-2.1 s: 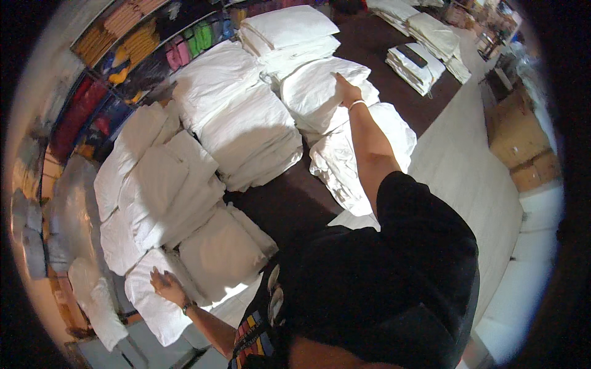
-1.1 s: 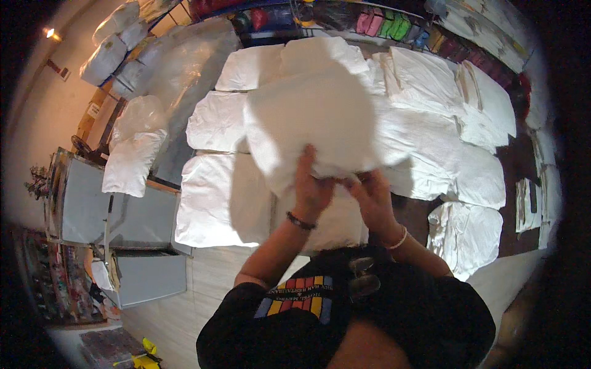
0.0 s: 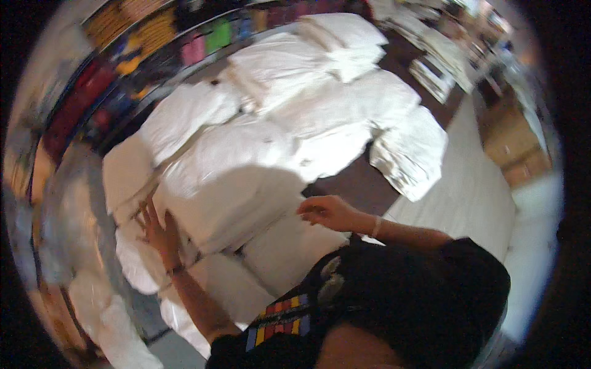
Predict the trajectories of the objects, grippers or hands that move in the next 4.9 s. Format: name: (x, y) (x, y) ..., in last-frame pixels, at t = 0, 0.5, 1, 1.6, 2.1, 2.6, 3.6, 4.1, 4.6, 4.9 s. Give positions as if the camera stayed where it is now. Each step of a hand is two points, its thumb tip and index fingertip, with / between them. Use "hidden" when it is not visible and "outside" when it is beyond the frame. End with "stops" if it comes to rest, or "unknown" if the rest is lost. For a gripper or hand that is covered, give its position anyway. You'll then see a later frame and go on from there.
folded white cloth: (228, 180) (216, 176) (216, 176) (216, 176) (216, 176) (216, 176) hidden hidden hidden hidden
folded white cloth: (323, 113) (323, 113) (323, 113) (308, 106) (309, 113) (345, 114) (244, 197) (253, 195) (252, 204) (193, 205)
left hand: (167, 215)/(150, 201) (168, 230)/(162, 221) (246, 196)/(234, 170) (238, 205)/(227, 183) (243, 202)/(231, 181) (307, 198)/(284, 172) (171, 267)/(164, 255) (236, 174)/(208, 152) (256, 196)/(237, 176) (120, 225)/(117, 213)
right hand: (304, 217)/(298, 211) (333, 164)/(330, 160) (317, 140)/(301, 124) (315, 106)/(305, 102) (322, 91)/(325, 92) (384, 57)/(361, 48) (284, 157)/(264, 139) (294, 167)/(277, 150) (289, 168)/(272, 155) (321, 131)/(306, 119)

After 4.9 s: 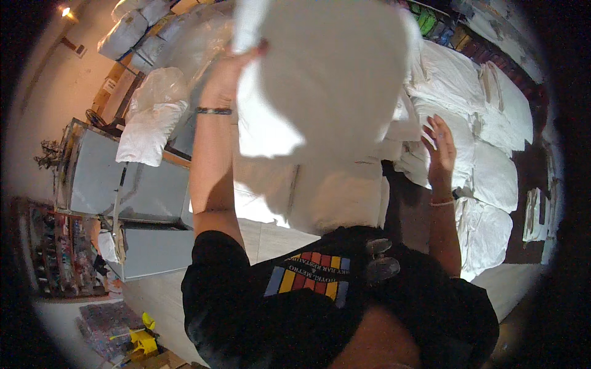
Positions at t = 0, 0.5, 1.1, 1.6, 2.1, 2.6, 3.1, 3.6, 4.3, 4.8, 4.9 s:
folded white cloth: (321, 78) (254, 97) (245, 91) stops
folded white cloth: (446, 137) (446, 137) (446, 137) (446, 137) (446, 137) (442, 126) (476, 114) (376, 152) (335, 192) stops
left hand: (264, 44)/(265, 41) (224, 101)/(230, 103) (307, 80)/(311, 69) (335, 86)/(333, 68) (395, 126)/(393, 98) (368, 106)/(367, 84) (393, 101)/(386, 83) (306, 160)/(312, 154) (307, 182)/(292, 161) (356, 190)/(356, 168) (356, 191)/(356, 168)
right hand: (439, 132)/(436, 116) (422, 140)/(421, 130) (388, 106)/(390, 100) (398, 132)/(397, 127) (437, 155)/(445, 131) (447, 133)/(448, 126) (511, 130)/(503, 144) (417, 185)/(444, 126) (356, 193)/(360, 171) (411, 150)/(421, 124) (409, 148)/(416, 125)

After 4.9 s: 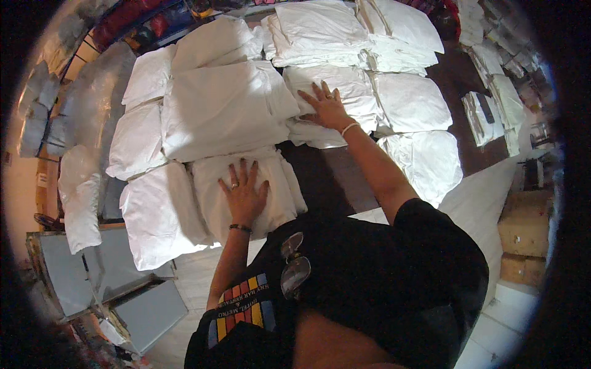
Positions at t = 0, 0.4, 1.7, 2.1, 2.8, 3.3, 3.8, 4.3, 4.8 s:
folded white cloth: (331, 96) (331, 96) (180, 196) (129, 208) (153, 213) stops
folded white cloth: hidden hidden hidden hidden (326, 96) (326, 96) (326, 96) (323, 91) (332, 47)
left hand: (264, 184)/(253, 163) (264, 184)/(253, 165) (136, 198)/(151, 174) (100, 226)/(115, 210) (142, 238)/(137, 241) (154, 214)/(139, 208) (151, 216)/(137, 211) (213, 134)/(194, 110) (224, 120)/(208, 101)
right hand: (302, 118)/(300, 91) (307, 103)/(308, 91) (214, 178)/(213, 148) (154, 180)/(149, 172) (185, 216)/(176, 212) (310, 77)/(312, 68) (344, 114)/(350, 89) (327, 97)/(317, 85) (363, 69)/(366, 50)

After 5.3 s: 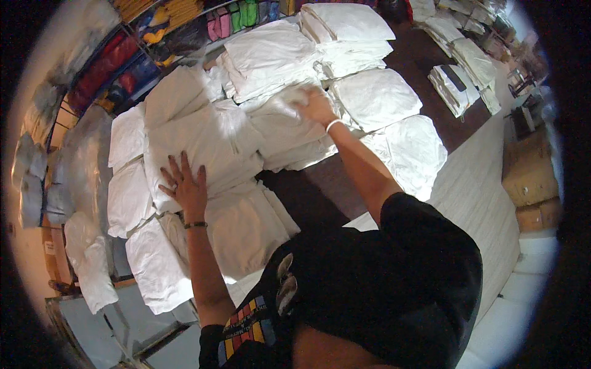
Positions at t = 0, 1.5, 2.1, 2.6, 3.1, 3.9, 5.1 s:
folded white cloth: (291, 113) (355, 140) (346, 130) (355, 130) (324, 155) (107, 189) (125, 195)
left hand: (201, 168)/(182, 153) (322, 106)/(319, 101) (318, 118)/(309, 118) (351, 121)/(342, 104) (238, 146)/(258, 128) (69, 188)/(59, 187) (175, 248)/(157, 235)
right hand: (290, 106)/(301, 92) (379, 126)/(395, 108) (355, 80)/(358, 85) (368, 87)/(361, 88) (381, 101)/(374, 97) (136, 149)/(132, 140) (284, 163)/(282, 151)

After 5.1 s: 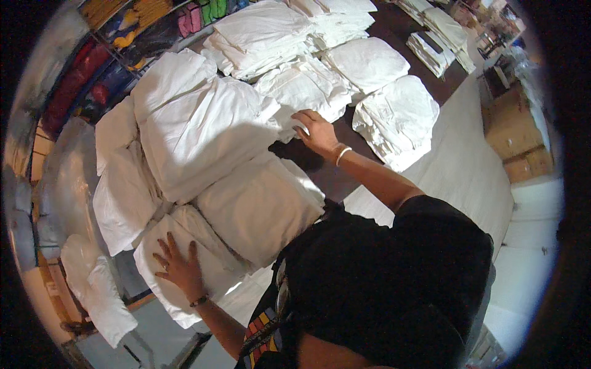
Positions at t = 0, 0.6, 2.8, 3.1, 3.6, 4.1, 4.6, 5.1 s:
folded white cloth: (303, 92) (314, 50) (165, 78) stops
folded white cloth: hidden (300, 98) (300, 98) (300, 98) (300, 98) (298, 40) (95, 182) (65, 123)
left hand: (192, 245)/(168, 236) (181, 246)/(163, 237) (199, 246)/(179, 235) (190, 250)/(174, 239) (182, 247)/(170, 238) (185, 243)/(169, 231) (126, 177)/(135, 167) (68, 134)/(67, 132)
right hand: (296, 130)/(293, 118) (331, 39)/(330, 32) (168, 106)/(170, 105) (230, 83)/(225, 74) (299, 117)/(296, 106) (321, 26)/(322, 38) (155, 208)/(139, 199) (164, 147)/(159, 142)

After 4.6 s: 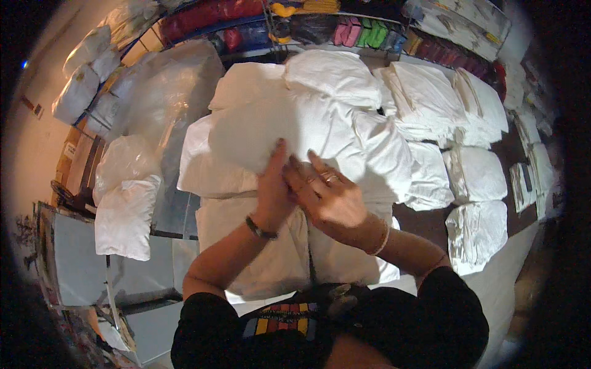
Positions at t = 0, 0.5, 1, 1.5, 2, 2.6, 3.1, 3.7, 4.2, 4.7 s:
folded white cloth: (286, 134) (228, 38) (253, 81) (255, 84) stops
left hand: (282, 144)/(284, 139) (212, 49)/(210, 48) (218, 86)/(194, 91) (225, 109)/(220, 109) (188, 158)/(179, 151) (201, 125)/(191, 101) (326, 150)/(321, 124) (380, 250)/(370, 227) (371, 250)/(364, 231) (369, 253)/(364, 233)
right hand: (300, 195)/(293, 178) (330, 145)/(325, 137) (360, 96)/(345, 75) (356, 96)/(344, 80) (398, 138)/(392, 132) (405, 143)/(401, 145) (472, 192)/(474, 176) (481, 175)/(482, 166) (473, 184)/(472, 176) (493, 164)/(495, 166)

